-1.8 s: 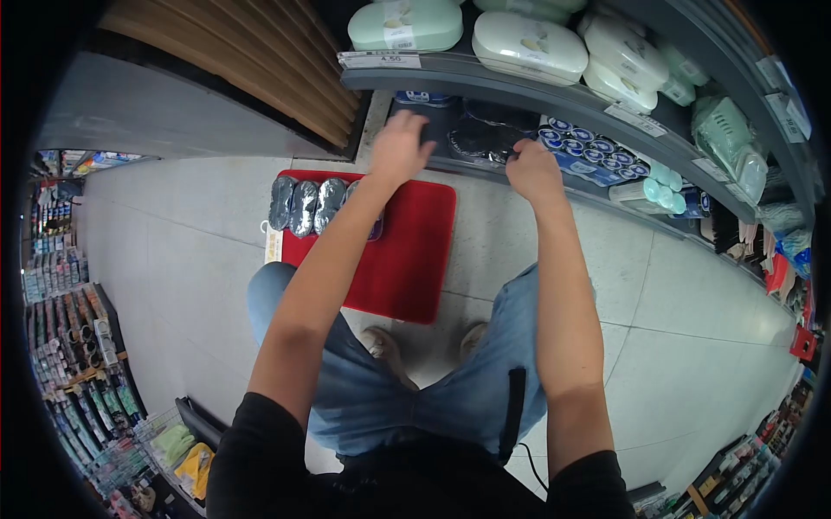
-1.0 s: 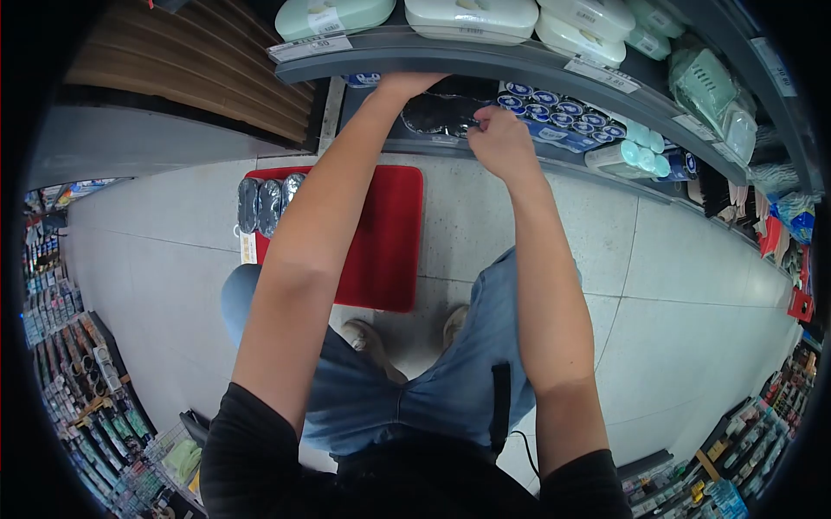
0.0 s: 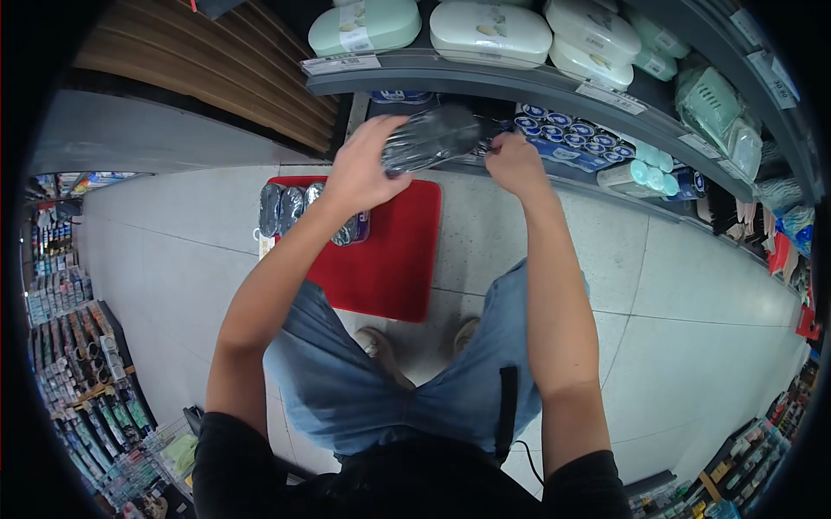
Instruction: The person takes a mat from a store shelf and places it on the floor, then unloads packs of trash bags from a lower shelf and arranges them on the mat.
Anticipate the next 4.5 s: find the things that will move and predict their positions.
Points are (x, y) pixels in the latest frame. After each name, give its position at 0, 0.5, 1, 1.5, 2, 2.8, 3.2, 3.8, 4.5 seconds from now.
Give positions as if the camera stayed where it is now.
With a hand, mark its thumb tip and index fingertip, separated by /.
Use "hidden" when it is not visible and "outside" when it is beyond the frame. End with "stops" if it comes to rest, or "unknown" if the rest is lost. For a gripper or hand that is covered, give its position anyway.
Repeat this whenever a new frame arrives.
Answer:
blue-labelled pack of black trash bags: (430, 139) (367, 180) (366, 182) (390, 239) (376, 207) (362, 209) stops
blue-labelled pack of black trash bags: (480, 145) (480, 145) (480, 145) (480, 145) (480, 145) (480, 145) (480, 145) (466, 135) (471, 133)
left hand: (407, 166)/(403, 115) (324, 164)/(340, 162) (318, 169)/(331, 147) (382, 251)/(390, 228) (394, 225)/(359, 213) (399, 236)/(383, 209) (426, 166)/(411, 130) (449, 157)/(430, 112) (453, 156)/(432, 113)
right hand: (489, 153)/(496, 144) (401, 151)/(412, 157) (400, 155)/(405, 143) (398, 208)/(415, 187) (444, 167)/(446, 159) (491, 144)/(504, 133) (494, 147)/(507, 147) (488, 144)/(502, 141) (497, 144)/(507, 141)

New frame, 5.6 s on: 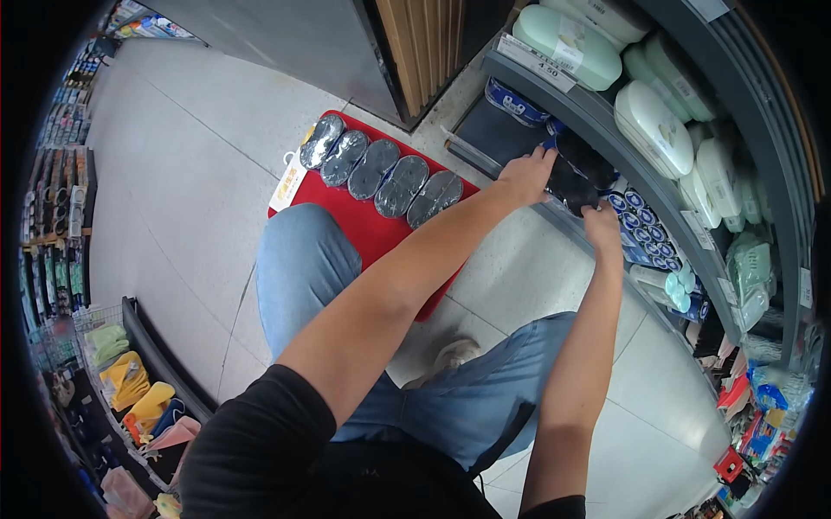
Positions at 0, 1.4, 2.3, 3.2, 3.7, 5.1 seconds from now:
blue-labelled pack of black trash bags: (571, 186) (508, 184) (305, 165) (300, 193) (303, 192) (295, 179)
blue-labelled pack of black trash bags: (586, 158) (586, 158) (586, 158) (562, 156) (550, 156) (474, 210)
left hand: (544, 199)/(550, 152) (458, 102)/(481, 145) (294, 184)/(283, 147) (291, 204)/(278, 193) (305, 213)/(281, 194) (456, 185)/(456, 165)
right hand: (585, 206)/(602, 201) (561, 176)/(533, 177) (554, 172)/(561, 168) (565, 178)/(591, 142) (562, 174)/(577, 143) (505, 178)/(507, 152)

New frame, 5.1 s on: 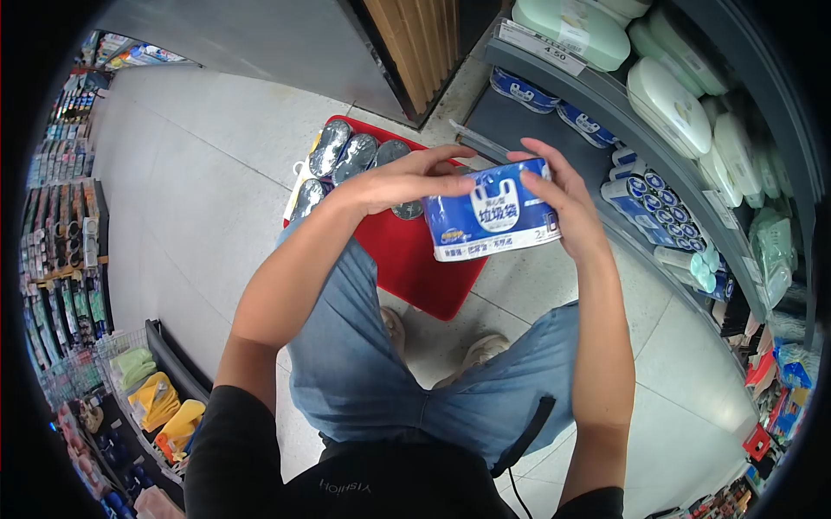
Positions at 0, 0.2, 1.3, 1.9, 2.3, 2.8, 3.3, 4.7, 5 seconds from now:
blue-labelled pack of black trash bags: (493, 209) (459, 225) (343, 206) stops
blue-labelled pack of black trash bags: (523, 92) (523, 92) (523, 92) (523, 92) (520, 88) (516, 93) (500, 178) (432, 249) (375, 242)
left hand: (473, 185)/(470, 162) (443, 226)/(450, 187) (347, 229)/(322, 204) (349, 228)/(325, 208) (351, 227)/(325, 207) (350, 228)/(326, 207) (354, 177)/(342, 182) (436, 259)/(426, 220) (381, 253)/(367, 223)
right hand: (523, 172)/(522, 144) (497, 185)/(502, 150) (534, 173)/(540, 164) (524, 105)/(543, 82) (521, 99)/(550, 79) (520, 109)/(544, 78) (535, 154)/(541, 148) (468, 203)/(496, 175) (507, 171)/(522, 157)

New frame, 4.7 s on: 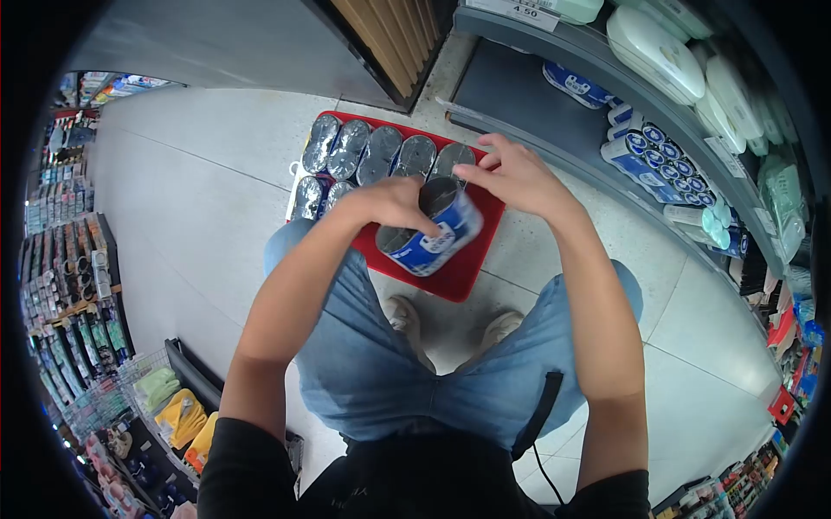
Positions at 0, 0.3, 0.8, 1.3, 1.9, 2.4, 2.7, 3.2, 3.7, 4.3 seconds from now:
blue-labelled pack of black trash bags: (430, 228) (377, 230) (377, 222) stops
blue-labelled pack of black trash bags: (576, 86) (576, 86) (576, 86) (570, 80) (520, 72) (490, 135) (508, 136) (515, 127) (514, 145) (473, 175)
left hand: (433, 237)/(421, 199) (384, 240)/(366, 212) (394, 228)/(369, 209) (416, 206)/(399, 200) (422, 166)/(407, 156) (433, 91)/(444, 111) (461, 106)/(464, 116) (452, 119)/(469, 95) (477, 123)/(485, 108) (468, 134)/(467, 109)
right hand: (458, 175)/(485, 144) (496, 139)/(511, 123) (581, 98)/(601, 83) (567, 86)/(599, 72) (518, 91)/(544, 64) (529, 110)/(517, 113) (564, 102)/(534, 119) (578, 101)/(533, 110) (511, 145)/(456, 183) (499, 164)/(498, 140)

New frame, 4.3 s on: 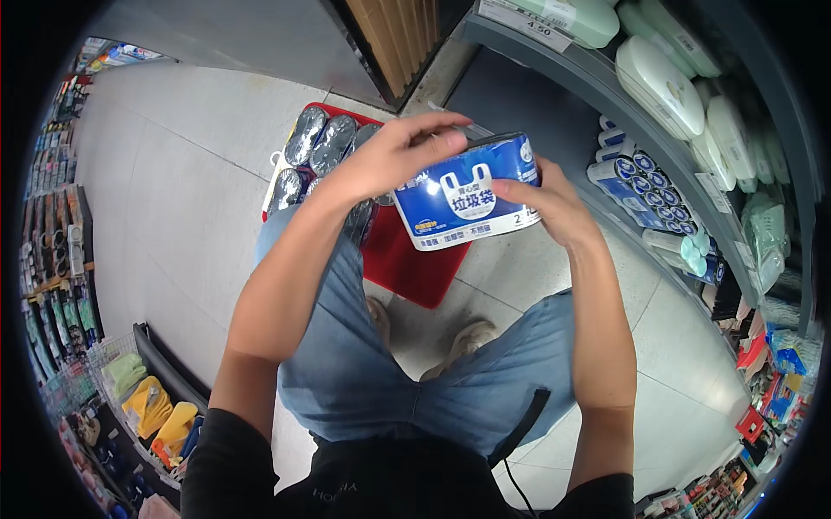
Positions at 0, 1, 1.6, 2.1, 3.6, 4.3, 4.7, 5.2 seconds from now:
blue-labelled pack of black trash bags: (470, 192) (391, 238) (391, 237) (407, 247) (382, 215) stops
left hand: (467, 148)/(467, 121) (411, 243)/(377, 218) (412, 237)/(379, 211) (430, 218)/(411, 203) (459, 228)/(454, 219) (441, 218)/(441, 219) (448, 221)/(443, 217) (452, 229)/(455, 209)
right hand: (496, 182)/(494, 155) (485, 182)/(490, 169) (491, 186)/(496, 172) (516, 183)/(512, 175) (584, 129)/(596, 117) (589, 120)/(595, 109) (596, 129)/(599, 129) (556, 143)/(555, 134)

